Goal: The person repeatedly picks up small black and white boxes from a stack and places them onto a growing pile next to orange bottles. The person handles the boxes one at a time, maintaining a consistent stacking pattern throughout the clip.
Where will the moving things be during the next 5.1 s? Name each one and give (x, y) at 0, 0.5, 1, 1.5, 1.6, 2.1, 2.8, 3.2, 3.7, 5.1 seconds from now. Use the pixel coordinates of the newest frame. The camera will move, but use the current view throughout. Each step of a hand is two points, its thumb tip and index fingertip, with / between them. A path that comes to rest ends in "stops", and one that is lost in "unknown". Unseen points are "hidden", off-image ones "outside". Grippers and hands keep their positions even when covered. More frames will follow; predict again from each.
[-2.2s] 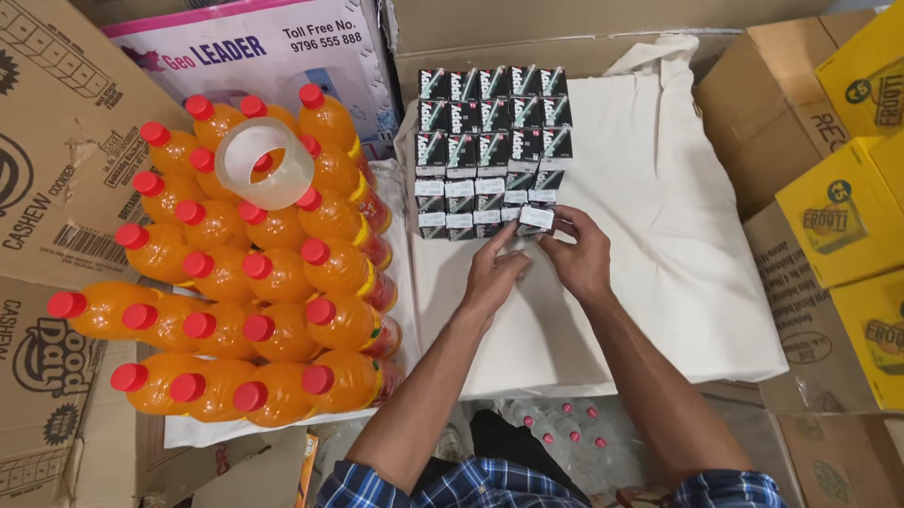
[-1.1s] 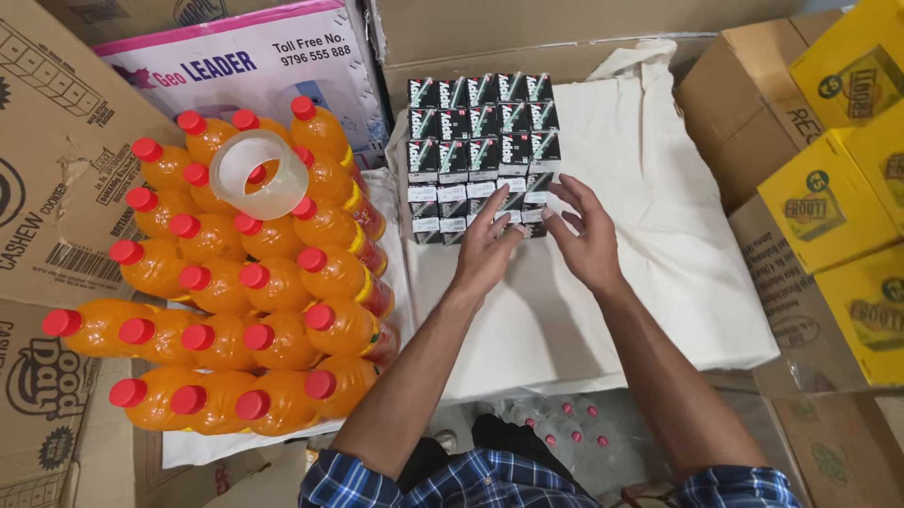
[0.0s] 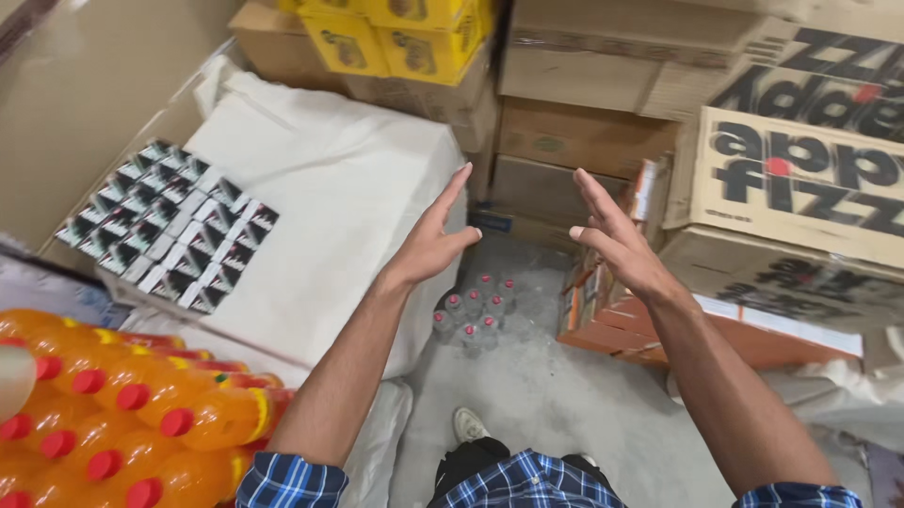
left hand: (476, 234)/(471, 164) outside outside outside outside outside outside outside outside outside
right hand: (577, 233)/(579, 171) outside outside outside outside outside outside outside outside outside

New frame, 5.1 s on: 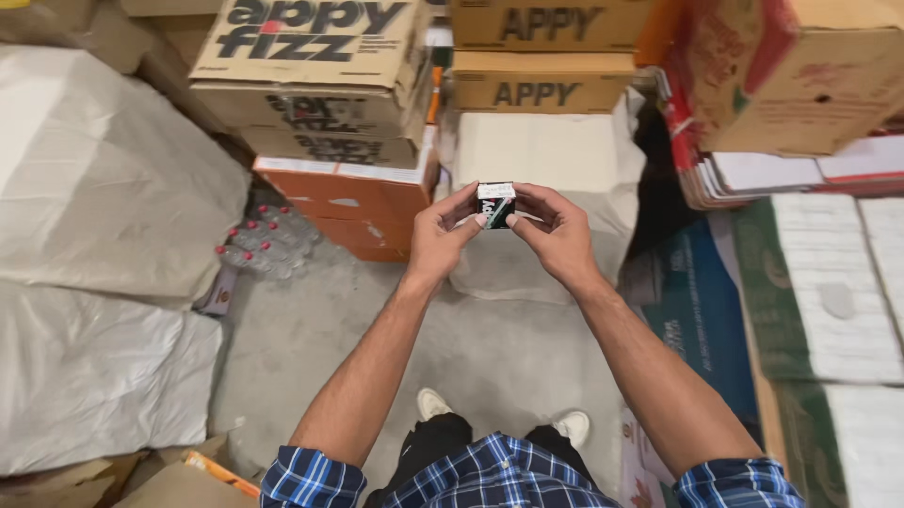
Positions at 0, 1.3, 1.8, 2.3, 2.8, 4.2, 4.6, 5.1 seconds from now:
small black and white Appy carton: (496, 205) (16, 181) outside outside outside outside stops
left hand: (487, 220)/(476, 180) (12, 189)/outside outside outside outside outside outside outside
right hand: (505, 219)/(513, 184) outside outside outside outside outside outside (65, 152)/(80, 109)

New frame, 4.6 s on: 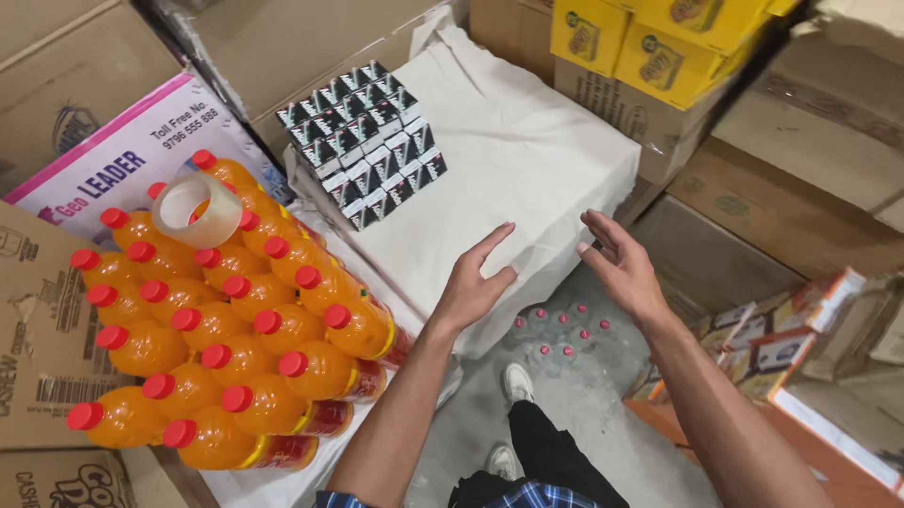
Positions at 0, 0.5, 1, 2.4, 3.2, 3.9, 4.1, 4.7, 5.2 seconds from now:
left hand: (509, 272)/(514, 226) (746, 434)/(773, 371) outside unknown
right hand: (578, 247)/(588, 211) (868, 479)/outside outside unknown

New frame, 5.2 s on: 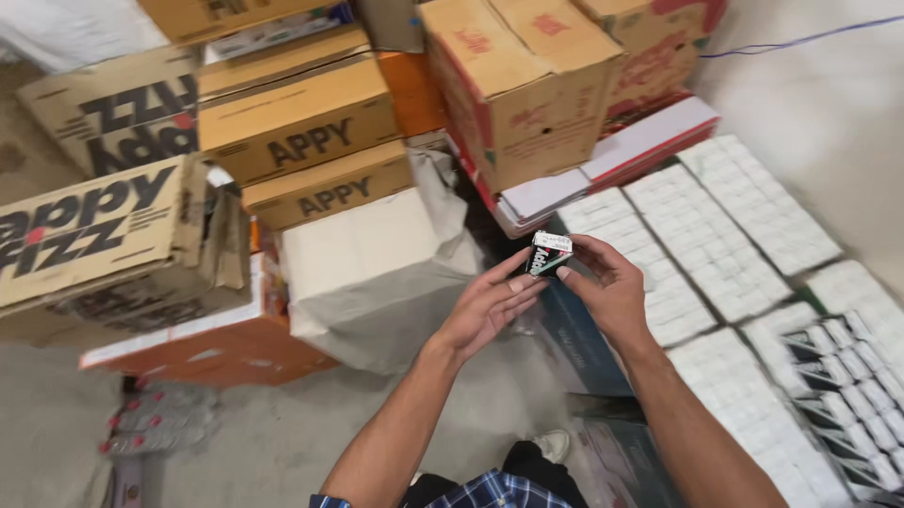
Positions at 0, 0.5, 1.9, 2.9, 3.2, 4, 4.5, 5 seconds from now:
small black and white Appy carton: (548, 254) (172, 382) outside outside outside outside outside outside
left hand: (523, 285)/(529, 249) (140, 447)/(143, 392) outside outside outside outside outside outside
right hand: (558, 272)/(575, 236) (204, 381)/(195, 341) outside outside outside outside outside outside

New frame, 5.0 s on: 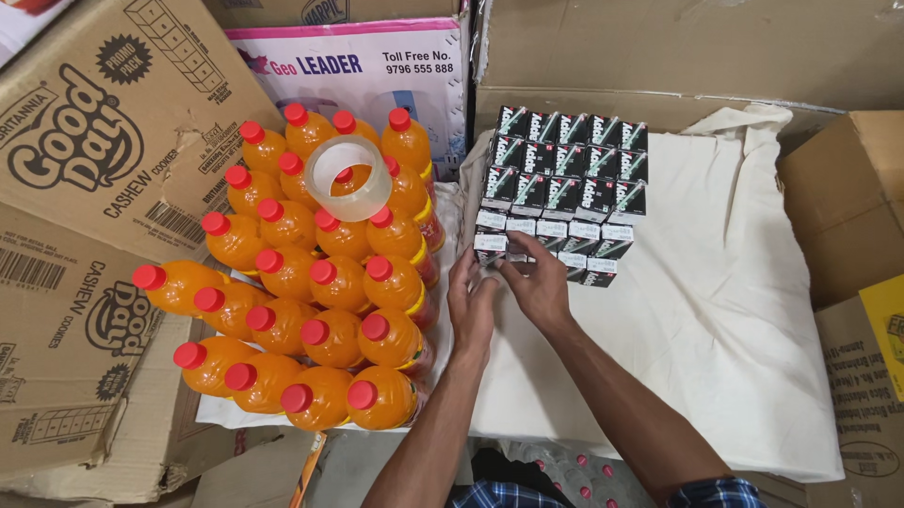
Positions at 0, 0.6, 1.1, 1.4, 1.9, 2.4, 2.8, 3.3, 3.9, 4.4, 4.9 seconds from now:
small black and white Appy carton: (490, 247) (493, 228) (495, 216) (494, 215) stops
left hand: (495, 283)/(470, 246) (498, 261)/(471, 226) (503, 255)/(470, 224) (499, 252)/(467, 221) (501, 251)/(467, 217) (498, 247)/(467, 216) (502, 257)/(459, 223) (543, 321)/(543, 280) outside outside unknown
right hand: (500, 264)/(510, 231) (505, 229)/(514, 213) (504, 228)/(511, 204) (505, 232)/(511, 204) (504, 229)/(507, 206) (504, 228)/(508, 204) (517, 236)/(522, 209) (580, 325)/(610, 279) outside outside unknown

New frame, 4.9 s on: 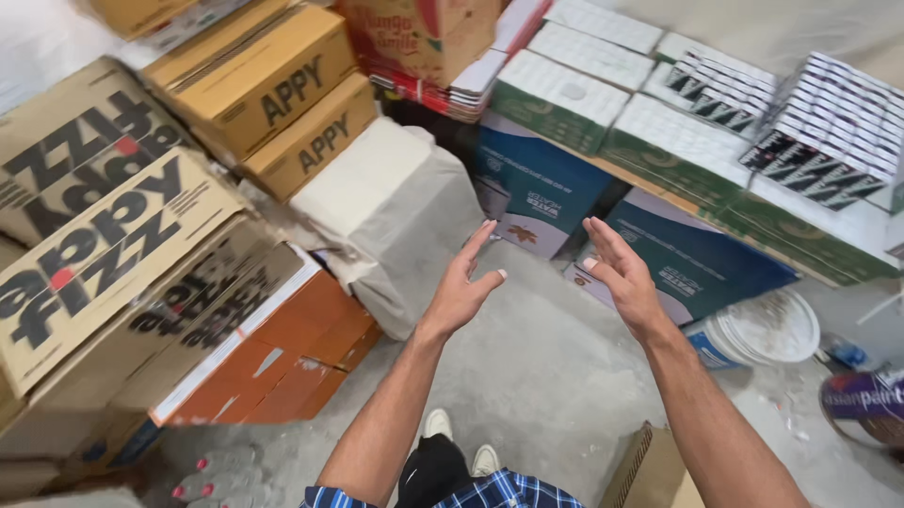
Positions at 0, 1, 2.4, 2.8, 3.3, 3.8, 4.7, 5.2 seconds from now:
small black and white Appy carton: hidden (753, 37) (737, 38) (666, 18) (477, 109) (243, 346) outside outside
left hand: (501, 276)/(497, 222) (697, 100)/(703, 80) (707, 81)/(705, 61) (637, 49)/(635, 37) (466, 134)/(447, 127) (255, 369)/(230, 369) outside outside
right hand: (585, 266)/(593, 218) (750, 109)/(771, 97) (720, 73)/(728, 57) (664, 37)/(665, 20) (487, 121)/(469, 92) (269, 344)/(221, 324) outside outside

